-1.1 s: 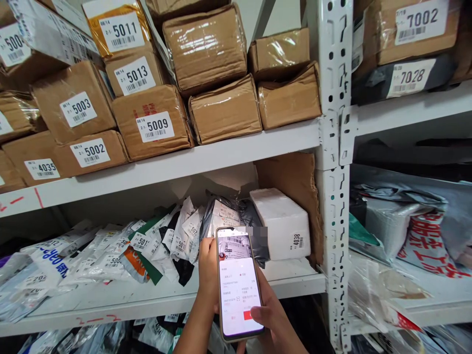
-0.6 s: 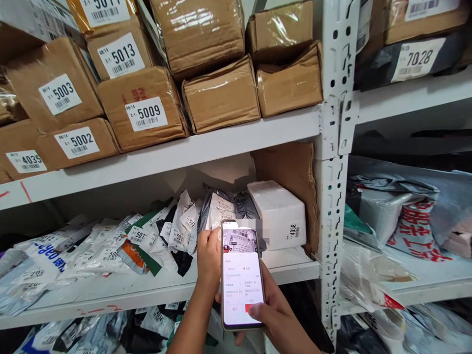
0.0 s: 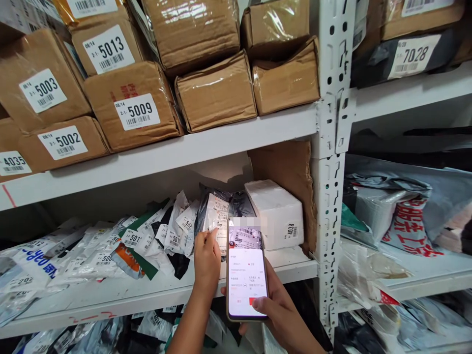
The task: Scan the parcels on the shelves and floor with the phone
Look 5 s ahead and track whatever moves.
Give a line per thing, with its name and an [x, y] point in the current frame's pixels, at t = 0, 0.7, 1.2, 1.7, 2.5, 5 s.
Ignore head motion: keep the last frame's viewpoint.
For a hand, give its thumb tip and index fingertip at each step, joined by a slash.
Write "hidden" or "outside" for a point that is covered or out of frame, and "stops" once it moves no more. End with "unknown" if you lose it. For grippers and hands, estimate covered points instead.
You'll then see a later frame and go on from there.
smartphone: [246, 269] [248, 265] [264, 252] [266, 249] [302, 280] hidden
dark gray mailer with large white label: [214, 214] [213, 216] [221, 222] [220, 222] [212, 216] [211, 215]
bulky dark gray plastic parcel: [241, 205] [241, 205] [241, 205] [241, 205] [247, 220] [244, 199]
left hand: [214, 240]/[218, 229] [214, 239]/[217, 229] [213, 241]/[217, 229] [213, 240]/[218, 229] [248, 220]/[243, 207] [234, 227]/[229, 230]
right hand: [249, 300]/[248, 249] [251, 296]/[248, 247] [266, 279]/[263, 238] [269, 271]/[266, 236] [326, 302]/[299, 258] unknown

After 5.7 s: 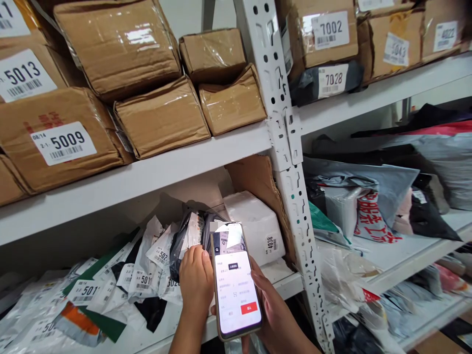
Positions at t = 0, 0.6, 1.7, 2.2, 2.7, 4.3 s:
smartphone: [236, 280] [236, 280] hidden outside outside outside
dark gray mailer with large white label: [187, 238] [188, 238] [200, 249] [192, 251] stops
left hand: [205, 252]/[208, 255] [204, 251]/[208, 255] [206, 223]/[194, 220] [201, 302]/[204, 287] outside outside
right hand: [246, 265]/[233, 245] [246, 275]/[233, 246] unknown

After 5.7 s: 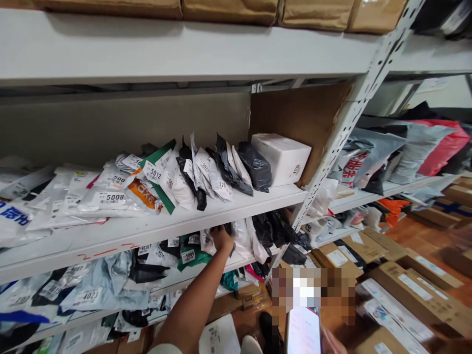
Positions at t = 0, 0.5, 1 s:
smartphone: hidden [271, 302] [261, 275]
left hand: [227, 236]/[222, 227] [222, 237]/[218, 237] [223, 254]/[220, 257]

